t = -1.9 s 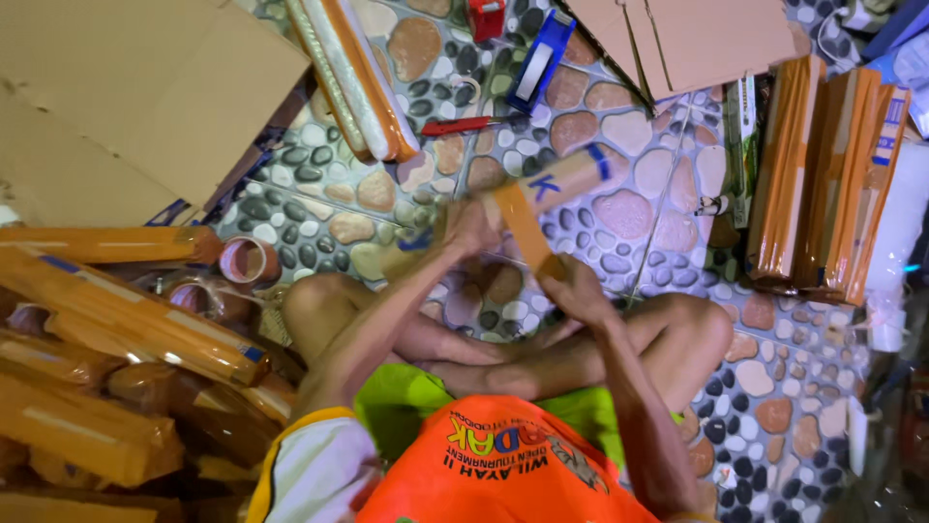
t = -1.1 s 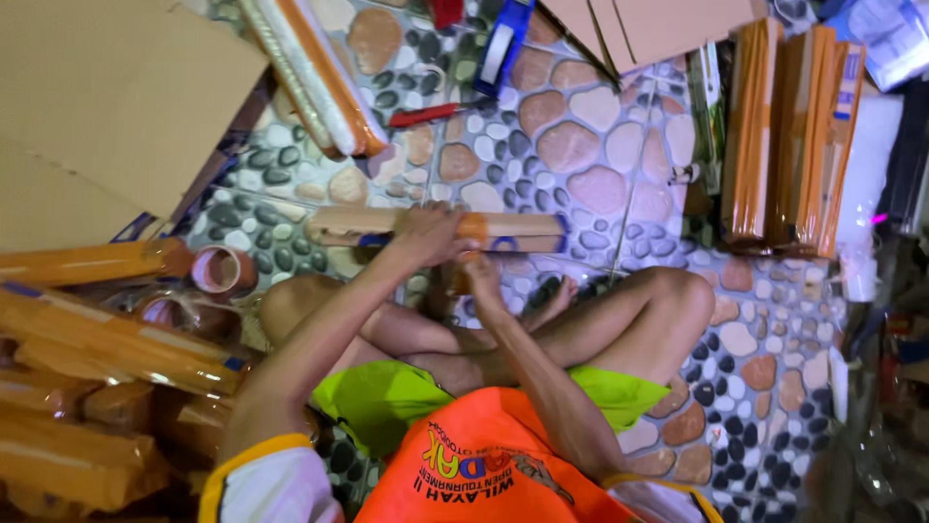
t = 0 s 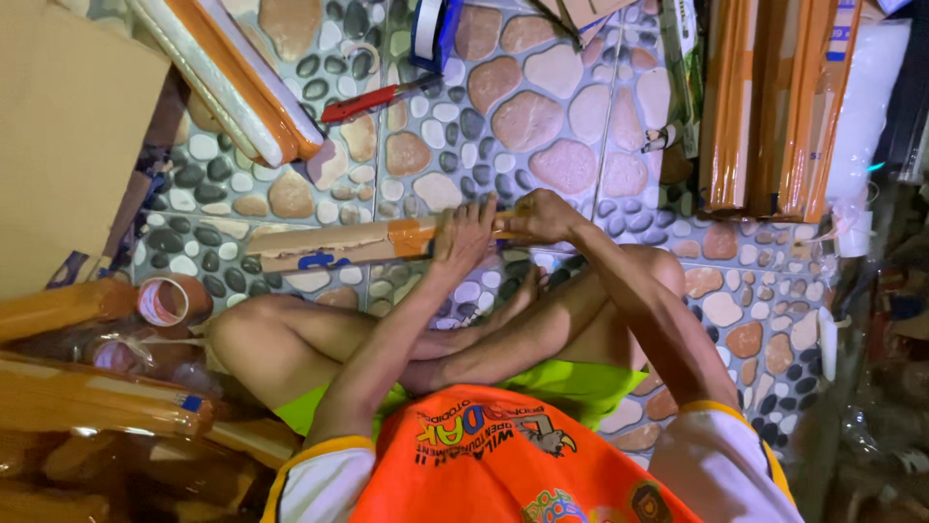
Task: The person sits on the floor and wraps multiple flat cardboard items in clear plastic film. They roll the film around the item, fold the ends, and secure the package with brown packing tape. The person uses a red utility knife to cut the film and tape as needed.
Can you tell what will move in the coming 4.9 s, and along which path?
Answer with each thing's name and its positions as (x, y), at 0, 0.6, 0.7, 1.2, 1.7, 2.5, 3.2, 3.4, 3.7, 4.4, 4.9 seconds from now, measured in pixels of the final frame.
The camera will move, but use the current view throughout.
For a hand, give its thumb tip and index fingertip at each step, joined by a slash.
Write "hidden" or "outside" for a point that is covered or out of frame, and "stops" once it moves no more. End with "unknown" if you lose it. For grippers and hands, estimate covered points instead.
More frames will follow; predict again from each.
long taped cardboard package: (385, 241) (318, 211) (258, 213) (279, 240) (293, 240) (246, 229) (325, 238) (308, 251) (306, 301) (295, 263) (282, 251)
brown packing tape roll: (523, 222) (407, 256) (350, 253) (455, 257) (449, 265) (334, 253) (469, 244) (453, 254) (554, 255) (462, 280) (440, 273)
left hand: (495, 237)/(498, 194) (312, 241)/(315, 165) (267, 223)/(276, 183) (151, 225)/(165, 224) (419, 281)/(415, 235) (260, 208)/(185, 167) (243, 202)/(189, 202) (419, 279)/(415, 232) (475, 327)/(476, 270) (108, 229)/(152, 215) (371, 265)/(354, 230)
right hand: (503, 235)/(517, 235) (384, 245)/(404, 255) (324, 254)/(348, 256) (435, 272)/(466, 266) (449, 281)/(449, 274) (302, 252)/(329, 256) (439, 251)/(478, 257) (429, 266)/(455, 264) (521, 274)/(554, 283) (436, 284)/(464, 290) (426, 270)/(431, 277)

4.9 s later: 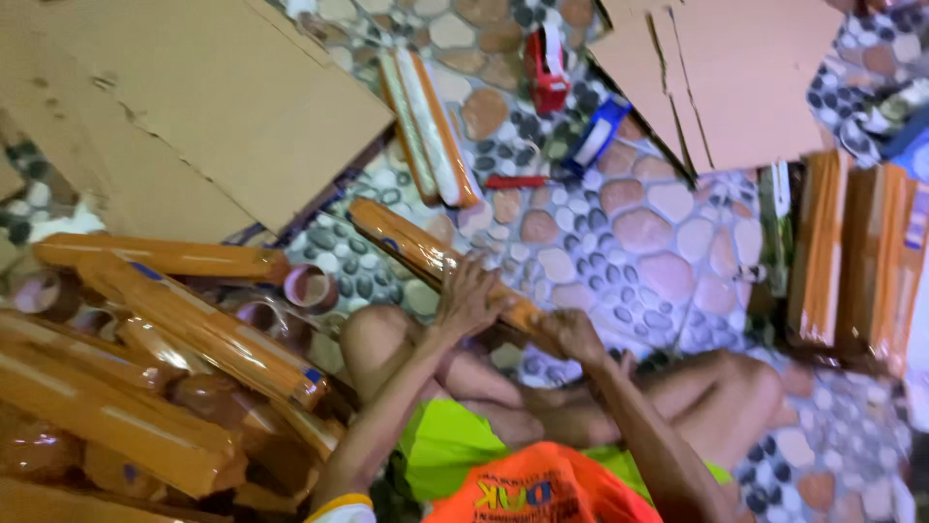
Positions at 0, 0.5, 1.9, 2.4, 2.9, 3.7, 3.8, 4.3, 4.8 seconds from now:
long taped cardboard package: (447, 269) (587, 283) (610, 313) (611, 306) (604, 306) (573, 306) stops
brown packing tape roll: (552, 333) (618, 311) (524, 290) (473, 279) (465, 283) (458, 290) (456, 298) (457, 284) (433, 285)
red utility knife: (518, 182) (518, 182) (518, 182) (518, 182) (518, 182) (531, 205) (551, 215) (547, 315) (473, 329)
left hand: (506, 305)/(499, 273) (584, 275)/(574, 213) (569, 329)/(554, 289) (504, 289)/(483, 281) (497, 284)/(477, 283) (478, 291)/(468, 287) (476, 297)/(469, 293) (475, 288)/(476, 286) (448, 275)/(445, 277)
right hand: (542, 326)/(540, 335) (629, 289)/(634, 307) (568, 339)/(574, 290) (558, 338)/(573, 294) (556, 329)/(572, 297) (509, 195)/(534, 190) (529, 216)/(550, 209) (548, 344)/(549, 325) (484, 350)/(478, 326)

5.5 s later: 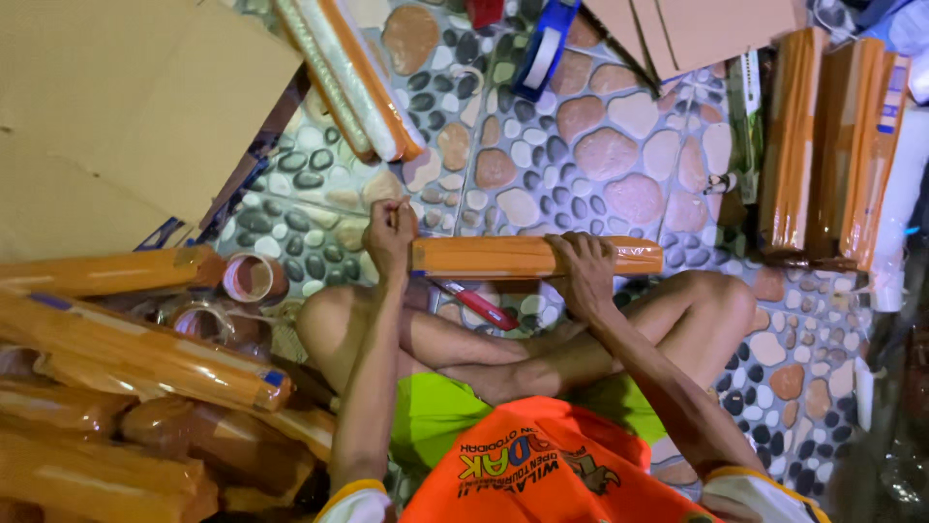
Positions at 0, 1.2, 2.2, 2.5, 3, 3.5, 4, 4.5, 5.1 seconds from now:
long taped cardboard package: (537, 257) hidden (893, 158) stops
brown packing tape roll: (392, 225) (362, 230) (340, 220) stops
red utility knife: (479, 305) (479, 305) (490, 303) (409, 226) (367, 205) stops
cardboard sheet with blue edge: (726, 32) (726, 32) outside outside (533, 255) (522, 243) (527, 248) (512, 216) (505, 220)
left hand: (405, 204)/(397, 203) (392, 226)/(367, 196) (493, 300)/(492, 284) (424, 229)/(426, 215) (502, 275)/(503, 265) (500, 281)/(494, 265) (514, 287)/(516, 265) (462, 262)/(460, 260) (479, 283)/(462, 278)

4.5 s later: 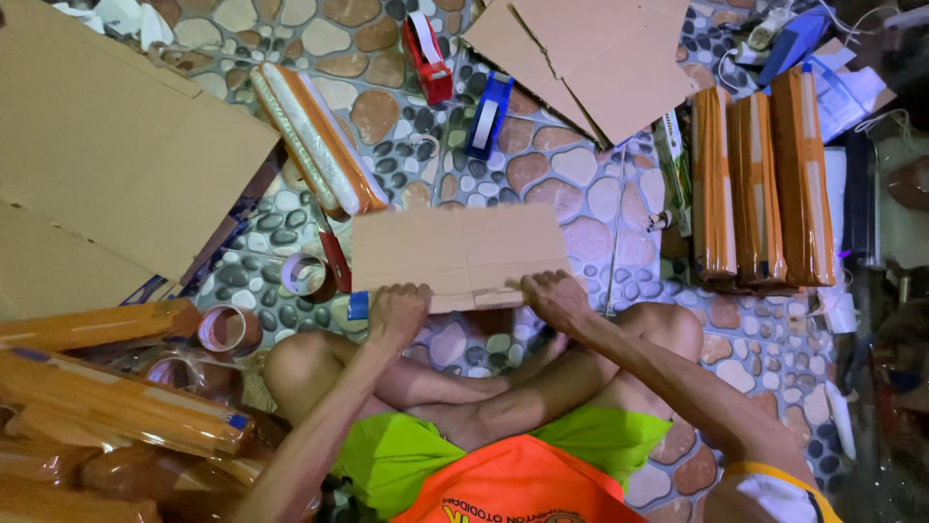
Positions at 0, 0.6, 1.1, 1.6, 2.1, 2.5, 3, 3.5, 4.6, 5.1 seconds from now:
cardboard sheet with blue edge: (460, 259) (458, 264) (453, 273) (469, 271) (472, 262) (468, 262) (463, 275) (453, 254) (448, 289) (436, 281)
long white and orange wrapped item: (341, 139) (341, 139) (419, 199) (459, 303) hidden hidden hidden hidden hidden hidden
left hand: (423, 307)/(421, 305) (443, 328)/(430, 325) (458, 342)/(443, 319) (476, 324)/(466, 318) (471, 276)/(462, 264) (469, 306)/(459, 278) (469, 327)/(460, 285) (481, 295)/(466, 248) (470, 314)/(456, 285) (396, 254)/(382, 239)
right hand: (526, 299)/(530, 289) (403, 261)/(404, 227) (470, 248)/(461, 206) (508, 312)/(500, 301) (495, 325)/(499, 279) (484, 316)/(493, 277) (481, 320)/(492, 291) (478, 271)/(495, 263) (464, 291)/(485, 274) (305, 276)/(317, 265)

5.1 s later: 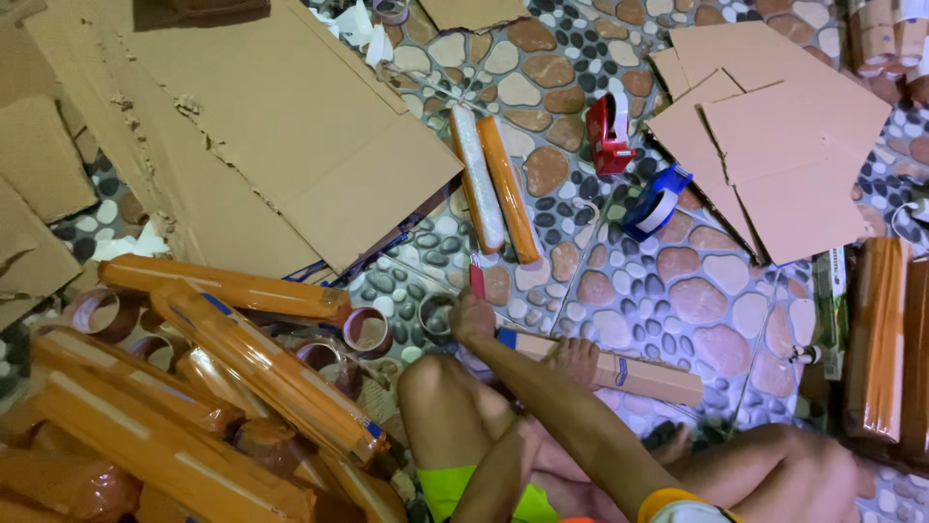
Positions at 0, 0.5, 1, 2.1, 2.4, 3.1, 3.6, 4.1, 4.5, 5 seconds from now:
brown packing tape roll: (441, 314) (654, 373) (622, 404) (621, 405) (623, 403) (615, 402) (656, 467) (626, 346) (626, 406) (623, 372)
left hand: (538, 316)/(532, 298) (603, 379)/(595, 357) (607, 391)/(597, 353) (603, 369)/(597, 350) (603, 363)/(597, 354) (605, 364)/(598, 354) (599, 362)/(597, 351) (606, 381)/(600, 355) (592, 380)/(589, 365) (604, 385)/(602, 348)
right hand: (449, 311)/(459, 302) (641, 398)/(663, 394) (601, 437)/(629, 428) (624, 409)/(630, 382) (624, 407)/(631, 379) (620, 403)/(619, 384) (646, 481)/(646, 482) (600, 352)/(606, 344) (593, 360)/(592, 361) (618, 366)/(621, 379)

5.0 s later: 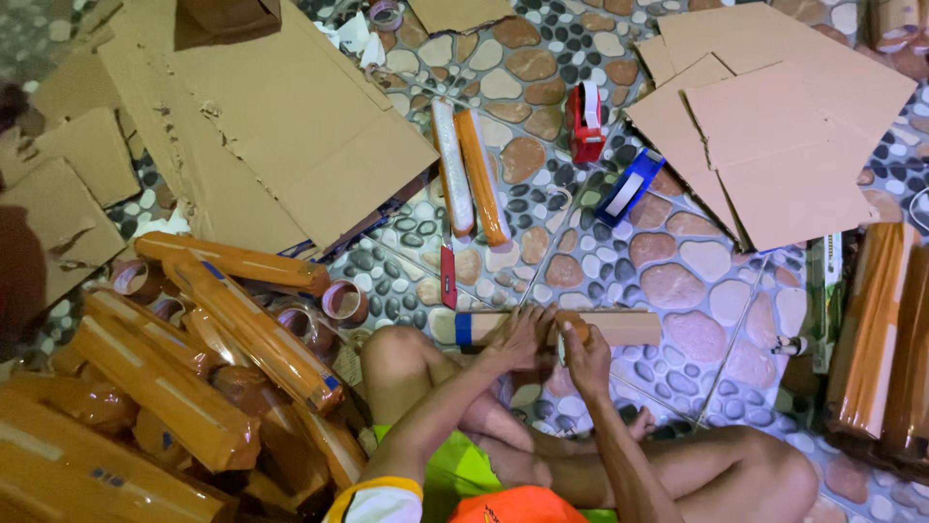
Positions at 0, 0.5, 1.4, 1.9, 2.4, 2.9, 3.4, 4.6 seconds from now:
brown packing tape roll: (572, 337) (632, 388) (587, 397) (651, 375) (724, 406) (585, 352) (600, 387) (642, 365)
cardboard sheet with blue edge: (557, 328) (608, 358) (537, 336) (545, 331) (668, 342) (488, 281) (504, 302) (604, 332)
left hand: (561, 353)/(560, 318) (614, 382)/(616, 373) (564, 344)/(551, 334) (600, 370)/(605, 337) (685, 372)/(680, 290) (460, 250)/(472, 245) (474, 262)/(437, 261) (615, 348)/(609, 280)
right hand: (567, 331)/(573, 345) (614, 380)/(617, 387) (569, 407)/(575, 395) (621, 380)/(636, 387) (716, 396)/(743, 420) (572, 365)/(580, 355) (571, 384)/(591, 401) (642, 344)/(655, 377)

